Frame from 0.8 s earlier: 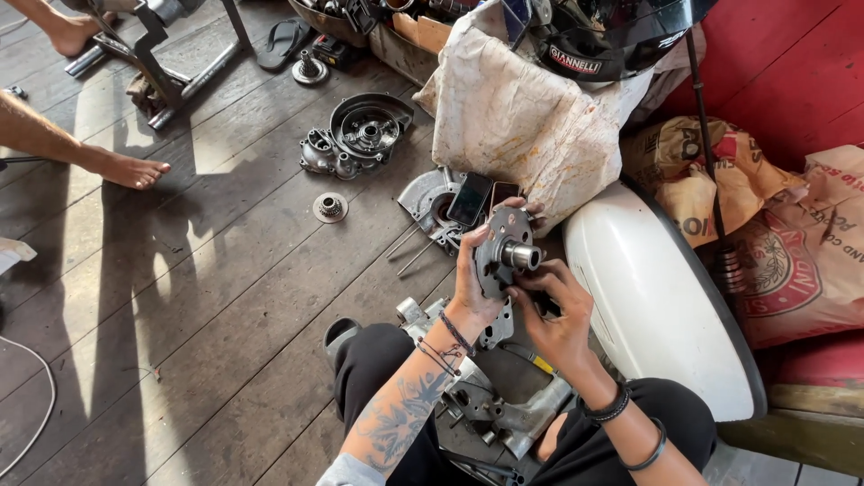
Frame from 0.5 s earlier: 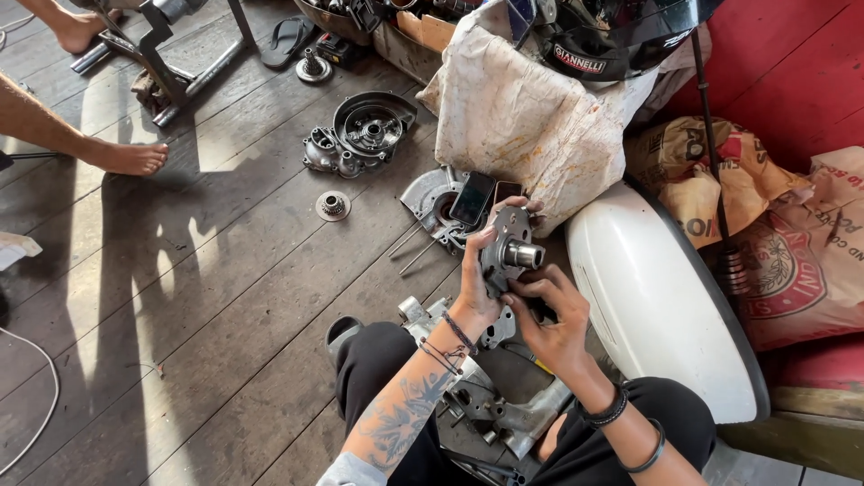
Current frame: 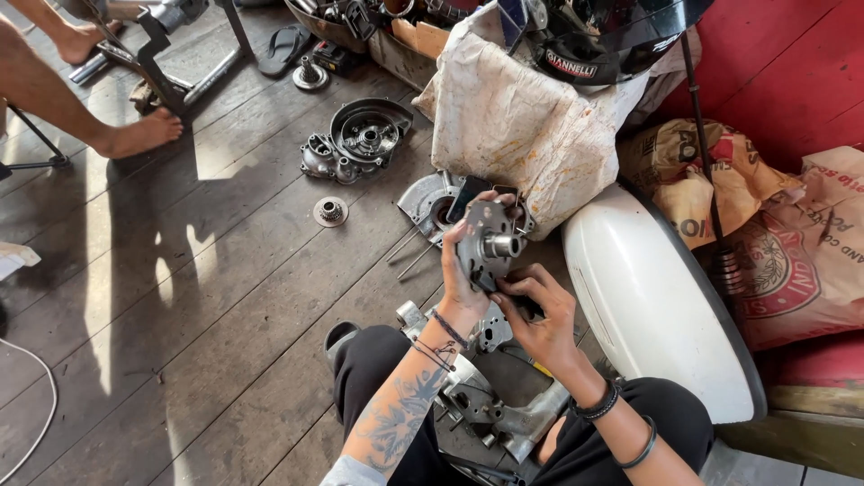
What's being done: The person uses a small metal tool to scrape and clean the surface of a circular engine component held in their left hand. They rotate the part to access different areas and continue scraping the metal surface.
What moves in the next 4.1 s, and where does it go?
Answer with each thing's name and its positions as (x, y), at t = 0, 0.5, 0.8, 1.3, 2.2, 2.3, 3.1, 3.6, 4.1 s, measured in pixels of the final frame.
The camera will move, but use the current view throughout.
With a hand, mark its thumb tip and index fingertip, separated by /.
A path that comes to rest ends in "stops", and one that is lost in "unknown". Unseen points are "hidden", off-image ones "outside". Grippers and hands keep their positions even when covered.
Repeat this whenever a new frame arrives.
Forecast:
small dark scraping tool: (520, 304) (526, 302) (530, 297) (543, 312) (525, 319) (530, 302) (524, 314) (531, 307) (518, 311)
left hand: (465, 223)/(494, 195) (468, 229)/(495, 202) (465, 228)/(494, 201) (463, 243)/(499, 207) (482, 258)/(499, 217) (490, 266)/(499, 212) (481, 255)/(500, 216) (498, 254)/(513, 214) (478, 243)/(488, 196)
right hand: (492, 291)/(498, 292) (495, 291)/(507, 292) (500, 283)/(511, 286) (519, 305)/(530, 301) (499, 309)/(506, 309) (504, 282)/(506, 284) (500, 302)/(507, 303) (506, 300)/(510, 299) (489, 296)/(494, 298)

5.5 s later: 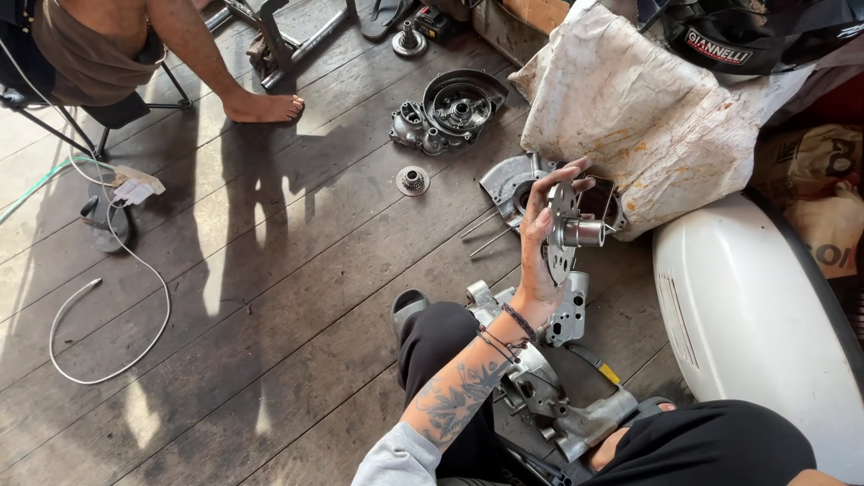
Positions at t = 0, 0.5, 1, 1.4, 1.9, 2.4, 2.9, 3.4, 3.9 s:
round metal engine plate with shaft: (566, 234) (564, 233) (558, 232) (551, 238) (561, 248) (541, 250) (549, 253) (557, 253) (548, 250)
small dark scraping tool: hidden hidden hidden (650, 304) (610, 293) (590, 296) (588, 304) stops
left hand: (546, 209)/(572, 171) (541, 212)/(568, 171) (524, 206)/(562, 171) (513, 203)/(571, 179) (537, 215)/(583, 195) (520, 227)/(569, 193) (529, 232)/(583, 193) (536, 236)/(592, 193) (526, 234)/(585, 187)

